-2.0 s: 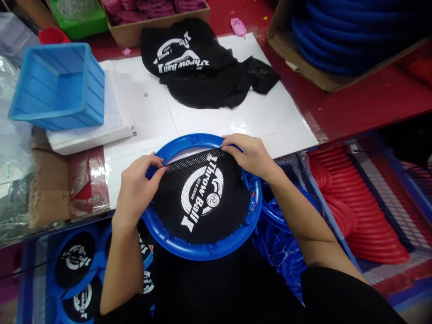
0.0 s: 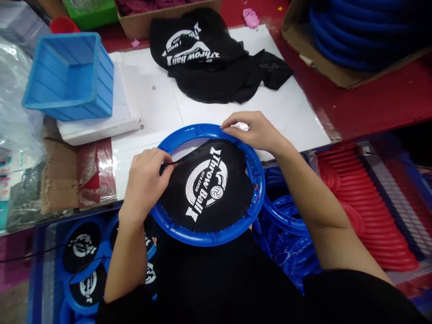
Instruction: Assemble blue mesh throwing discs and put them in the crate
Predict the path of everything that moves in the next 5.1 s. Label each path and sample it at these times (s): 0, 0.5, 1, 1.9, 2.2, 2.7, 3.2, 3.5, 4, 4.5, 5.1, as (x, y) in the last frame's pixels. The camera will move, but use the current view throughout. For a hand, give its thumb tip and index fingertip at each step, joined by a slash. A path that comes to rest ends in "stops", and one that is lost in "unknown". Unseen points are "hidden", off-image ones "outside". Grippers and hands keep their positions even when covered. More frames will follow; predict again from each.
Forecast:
left hand: (172, 163)/(173, 164) (166, 159)/(167, 161) (167, 149)/(168, 153) (167, 151)/(166, 148) (169, 150)/(168, 147) (167, 150)/(167, 149) (168, 149)/(171, 147) (167, 150)/(169, 147) (180, 158)/(184, 153) (173, 151)/(176, 151) (172, 145)/(174, 147)
right hand: (225, 134)/(218, 136) (212, 147)/(205, 147) (213, 154)/(212, 152) (216, 134)/(213, 137) (216, 134)/(213, 138) (215, 133)/(212, 135) (215, 134)/(211, 135) (215, 135)/(212, 136) (211, 148)/(202, 147) (209, 148)/(209, 146) (205, 134)/(208, 136)

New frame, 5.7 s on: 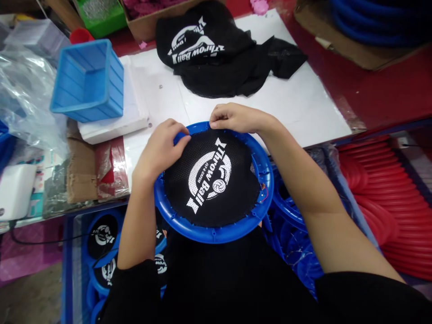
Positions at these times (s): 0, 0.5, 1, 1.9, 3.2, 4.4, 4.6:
blue ring frame with black Throw Ball mesh: (213, 182) (213, 182) (215, 188) (216, 189) (216, 189) (214, 190) (215, 196)
left hand: (187, 138)/(189, 138) (193, 148)/(196, 143) (193, 147)/(195, 146) (194, 139)/(194, 140) (194, 143)/(202, 140) (208, 149)/(212, 152) (206, 153)/(209, 156)
right hand: (209, 129)/(212, 130) (210, 128)/(212, 129) (208, 150)/(199, 147) (203, 135)/(204, 137) (202, 135)/(202, 137) (215, 153)/(214, 153) (214, 157)/(215, 157)

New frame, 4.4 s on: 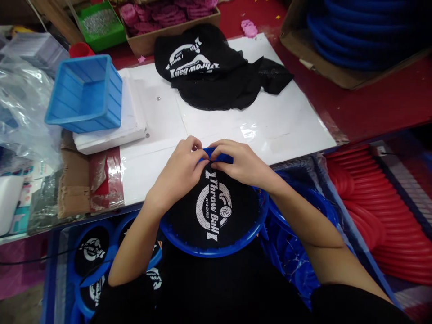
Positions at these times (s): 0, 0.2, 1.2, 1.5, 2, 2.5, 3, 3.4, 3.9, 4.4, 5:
blue ring frame with black Throw Ball mesh: (213, 202) (214, 208) (218, 213) (217, 213) (211, 195) (214, 206) (217, 213) (216, 212) (216, 210) (216, 209) (215, 203)
left hand: (206, 161)/(210, 164) (204, 164)/(207, 168) (204, 163)/(203, 166) (202, 161)/(202, 164) (192, 163)/(195, 157) (203, 167)/(204, 162) (194, 159)/(195, 163) (194, 158)/(194, 163) (191, 160)/(192, 164) (205, 162)/(205, 160) (200, 154)/(201, 158)
right hand: (212, 164)/(212, 165) (211, 169)/(212, 168) (210, 161)/(212, 163) (218, 170)/(217, 169) (230, 178)/(225, 162) (219, 181)/(214, 167) (219, 162)/(220, 162) (214, 157)/(218, 158) (215, 154)/(215, 156) (214, 153)/(212, 155) (216, 152)/(205, 157)

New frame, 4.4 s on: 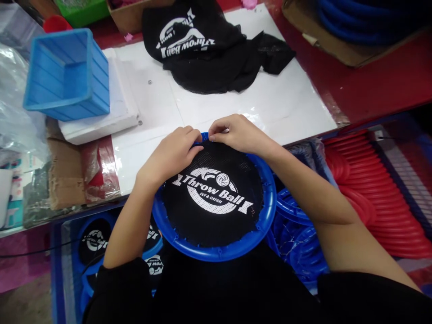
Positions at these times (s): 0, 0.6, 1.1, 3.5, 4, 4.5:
blue ring frame with black Throw Ball mesh: (213, 195) (213, 189) (213, 191) hidden (217, 187) (233, 182)
left hand: (202, 148)/(201, 146) (195, 140)/(197, 145) (196, 137)/(195, 144) unknown
right hand: (211, 138)/(209, 140) (213, 137)/(201, 143) (202, 139)/(199, 144) unknown

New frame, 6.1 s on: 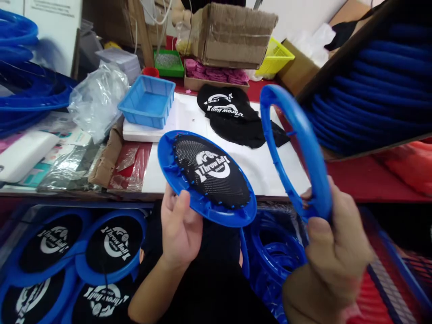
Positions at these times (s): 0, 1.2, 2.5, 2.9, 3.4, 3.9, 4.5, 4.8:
blue ring frame with black Throw Ball mesh: (207, 178) (213, 186) (195, 180) (196, 183) (194, 186) (200, 189) (203, 202) (217, 222)
blue plastic cover ring: (295, 155) (216, 176) (197, 179) (196, 183) (194, 186) (200, 189) (203, 201) (218, 226)
left hand: (186, 187)/(181, 166) (241, 221)/(169, 164) (192, 209)/(148, 178) (172, 204)/(154, 189) (169, 211)/(160, 209) (174, 217)/(164, 214) (167, 227)/(158, 213) (178, 242)/(187, 230)
right hand: (298, 218)/(318, 184) (265, 227)/(266, 202) (227, 232)/(219, 223) (212, 234)/(200, 231) (202, 237)/(192, 235) (230, 218)/(234, 206) (243, 222)/(239, 211) (255, 234)/(256, 205)

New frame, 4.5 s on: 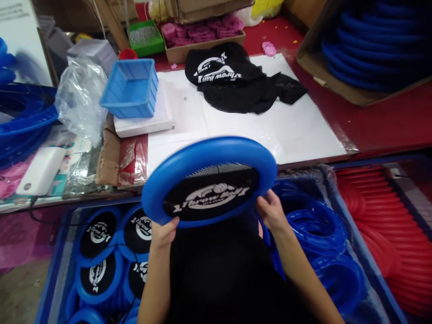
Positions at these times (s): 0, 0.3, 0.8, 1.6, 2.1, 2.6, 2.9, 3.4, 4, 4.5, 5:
blue ring frame with black Throw Ball mesh: (209, 184) (223, 202) (223, 203) (211, 203) (219, 204) (212, 207) (211, 206) (209, 202) (197, 202) (201, 206) (191, 202)
blue plastic cover ring: (209, 183) (224, 206) (223, 207) (211, 208) (219, 209) (212, 212) (211, 210) (209, 204) (197, 206) (201, 210) (191, 206)
left hand: (179, 214)/(168, 202) (189, 226)/(195, 214) (191, 216)/(201, 210) (177, 210)/(179, 204) (216, 225)/(214, 203) (216, 231)/(210, 202) (214, 224)/(214, 200) (205, 214)/(207, 192) (173, 220)/(175, 192) (193, 224)/(196, 201) (151, 220)/(158, 194)
right hand: (254, 197)/(250, 187) (265, 208)/(262, 178) (248, 209)/(236, 197) (251, 209)/(241, 198) (240, 224)/(231, 200) (229, 227)/(222, 205) (227, 222)/(224, 205) (220, 214)/(211, 200) (226, 214)/(211, 195) (214, 225)/(205, 202) (222, 221)/(211, 194)

